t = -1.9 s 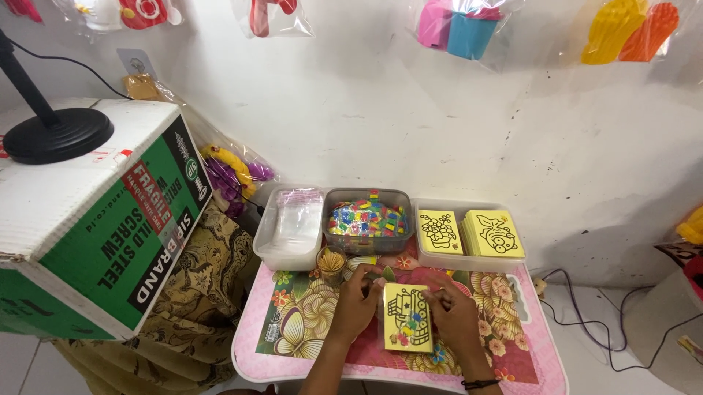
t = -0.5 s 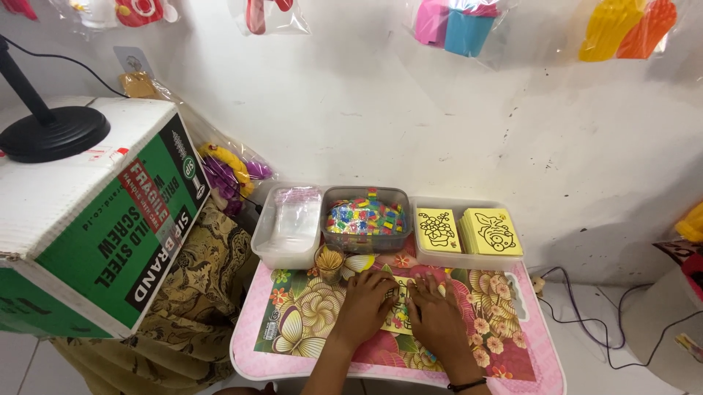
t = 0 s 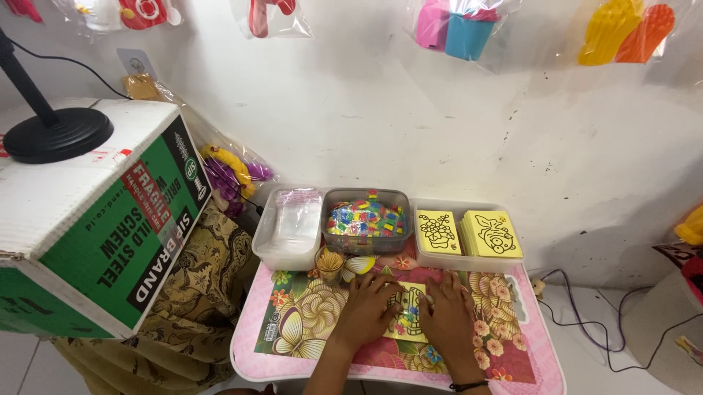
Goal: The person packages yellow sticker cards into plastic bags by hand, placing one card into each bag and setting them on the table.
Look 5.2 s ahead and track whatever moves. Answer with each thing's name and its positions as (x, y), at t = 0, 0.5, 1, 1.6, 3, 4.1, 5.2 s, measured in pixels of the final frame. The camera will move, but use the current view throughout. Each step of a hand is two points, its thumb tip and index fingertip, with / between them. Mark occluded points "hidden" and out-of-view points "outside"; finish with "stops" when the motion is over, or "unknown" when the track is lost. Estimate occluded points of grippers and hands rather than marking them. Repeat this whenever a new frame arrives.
bagged yellow ship card: (409, 312) (411, 310) (415, 311) (419, 314) (624, 355) (558, 349) (561, 350)
left hand: (398, 306)/(401, 293) (388, 293)/(389, 270) (386, 289)/(391, 275) (390, 296)/(392, 274) (390, 297)/(390, 285) (374, 294)/(376, 291) (379, 291)/(382, 291)
right hand: (422, 298)/(426, 282) (429, 294)/(430, 284) (430, 293)/(434, 276) (429, 291)/(432, 277) (637, 362)/(635, 352) (534, 370)/(534, 357) (547, 375)/(552, 355)

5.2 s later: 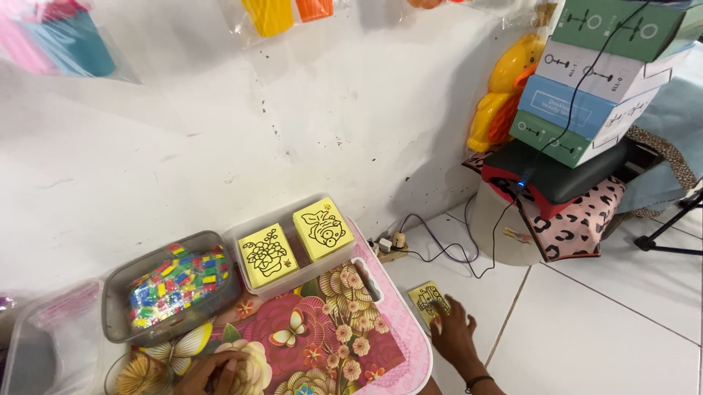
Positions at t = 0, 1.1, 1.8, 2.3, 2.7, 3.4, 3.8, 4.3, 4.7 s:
bagged yellow ship card: (429, 304) (406, 345) stops
clear plastic bag: (72, 335) (72, 335) (55, 338) (110, 320) (104, 322) (252, 315) (264, 316) (259, 320) (254, 334)
left hand: (234, 360)/(243, 353) (206, 367)/(218, 354) (40, 345)/(33, 341) (132, 356)/(83, 351) (112, 347)/(89, 356) (199, 357)/(211, 356) (245, 358)/(247, 350) (213, 350)/(200, 329) (213, 351)/(223, 366)
right hand: (434, 325)/(431, 303) (237, 341)/(227, 324) (244, 326)/(262, 327) (270, 323)/(282, 322) (265, 324)/(281, 323) (281, 307)/(262, 317) (259, 317)/(257, 319) (271, 302)/(270, 304) (264, 313)/(267, 315)

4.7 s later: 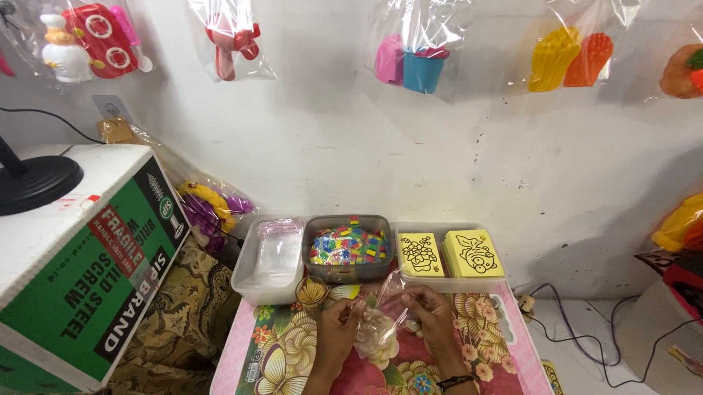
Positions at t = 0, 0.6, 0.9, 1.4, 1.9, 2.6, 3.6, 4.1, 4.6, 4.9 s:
yellow flower basket card: (420, 255) (420, 255) (420, 255) (420, 255) (420, 255) (420, 255) (447, 256) (444, 292) (452, 290) (453, 298)
left hand: (364, 303)/(366, 319) (354, 302)/(362, 296) (364, 306)/(349, 330) (359, 304)/(361, 323) (355, 303)/(357, 322) (352, 300)/(358, 317) stops
right hand: (405, 296)/(406, 299) (419, 292)/(418, 291) (419, 289)/(414, 290) (420, 293)/(412, 291) (420, 289)/(408, 305) (432, 282)/(427, 285) (461, 266)/(470, 257) (459, 302)/(471, 290) (453, 310)/(476, 300) (460, 306)/(486, 292)

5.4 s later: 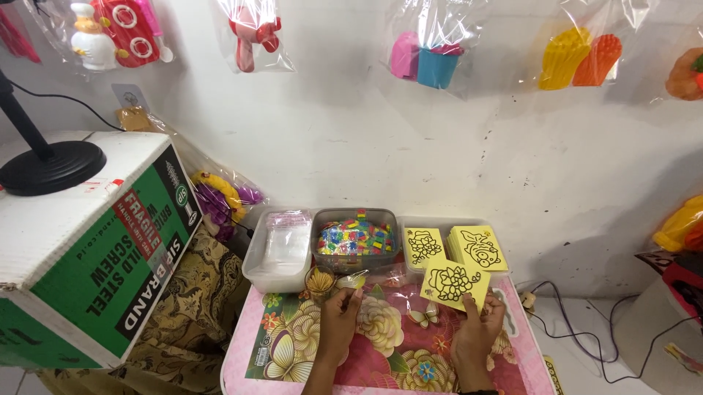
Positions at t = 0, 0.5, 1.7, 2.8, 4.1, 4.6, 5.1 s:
yellow flower basket card: (455, 284) (450, 286) (433, 292) (407, 297) (389, 297) (376, 301) (375, 303)
left hand: (360, 291)/(367, 304) (360, 292)/(366, 302) (370, 295)/(377, 303) (370, 295)/(379, 301) (367, 295)/(348, 278) (373, 298)/(370, 287) (369, 297)/(368, 291)
right hand: (466, 297)/(483, 299) (464, 296)/(481, 296) (449, 297)/(464, 294) (439, 297)/(436, 291) (420, 304)/(427, 287) (411, 311)/(407, 305) (438, 305)/(432, 298)

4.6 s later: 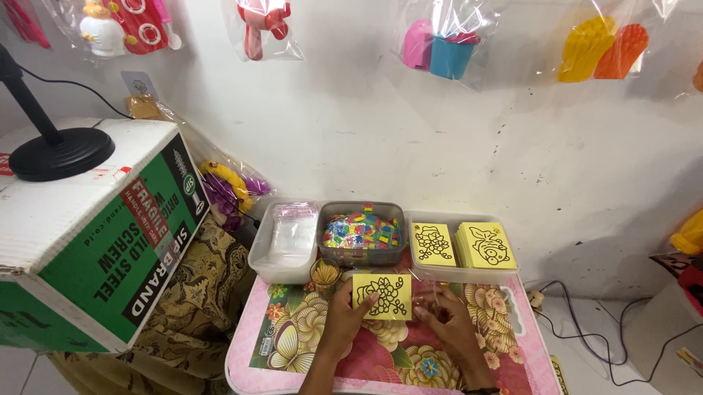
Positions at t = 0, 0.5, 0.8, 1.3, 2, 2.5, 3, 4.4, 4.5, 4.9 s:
clear plastic bag: (394, 296) (393, 298) (390, 296) (382, 293) (381, 292) (390, 293) (392, 298) (401, 313) stops
yellow flower basket card: (381, 296) (380, 298) (377, 295) (375, 293) (376, 292) (376, 294) (379, 298) (391, 313) stops
small multicolored sticker packet: hidden hidden hidden (366, 227) (358, 218) (456, 279) (421, 294) (389, 298) stops
left hand: (378, 293)/(375, 282) (374, 292)/(373, 285) (369, 290)/(368, 281) (369, 287)/(369, 279) (369, 286)/(370, 277) (369, 287)/(369, 283) (371, 290)/(370, 286) (381, 300)/(377, 314) (379, 298)/(376, 315) (378, 296)/(361, 315)
right hand: (416, 308)/(413, 301) (444, 301)/(438, 295) (458, 298)/(456, 289) (368, 238)/(362, 237) (356, 228)/(363, 232) (466, 289)/(466, 274) (432, 300)/(435, 282) (399, 304)/(397, 304) (402, 304)/(402, 306) (391, 309)/(402, 311)

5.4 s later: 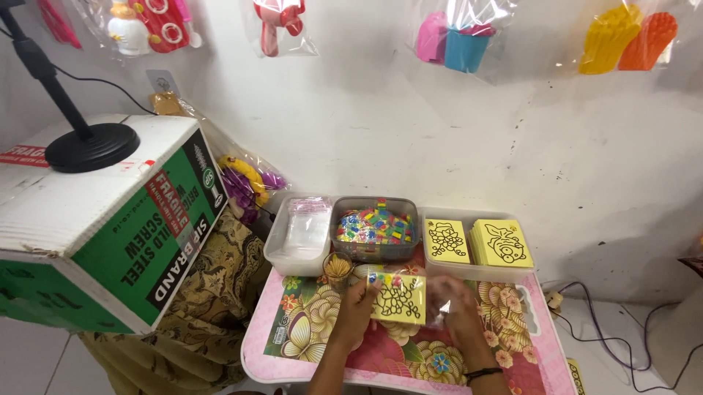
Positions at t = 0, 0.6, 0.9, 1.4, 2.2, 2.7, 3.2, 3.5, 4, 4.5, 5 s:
yellow flower basket card: (397, 298) (400, 292) (402, 289) (391, 296) (395, 297) (393, 297) (393, 296) (392, 295) (391, 291) (411, 298) (404, 318)
small multicolored sticker packet: (390, 281) (387, 280) (385, 280) (382, 279) (384, 280) (387, 279) (384, 279) (384, 278) (380, 280) (405, 312) (402, 333)
wooden toothpick: hidden hidden (335, 268) (384, 258) (414, 279) hidden hidden hidden hidden hidden hidden
left hand: (379, 282)/(384, 294) (373, 298)/(380, 293) (369, 295)/(378, 289) (375, 279)/(384, 286) (378, 281)/(380, 295) (389, 292)/(388, 284) (390, 294)/(387, 285) (390, 294)/(386, 285) (386, 290)/(383, 282) (381, 285)/(393, 300) (384, 290)/(380, 271)
right hand: (435, 283)/(426, 289) (359, 287)/(342, 271) (346, 285)/(353, 284) (396, 259)/(391, 255) (419, 297)/(417, 294) (406, 301)/(404, 296) (414, 299)/(414, 298) (416, 297)/(412, 296) (475, 281)/(445, 278) (440, 289)/(470, 261) (428, 295)/(443, 265)

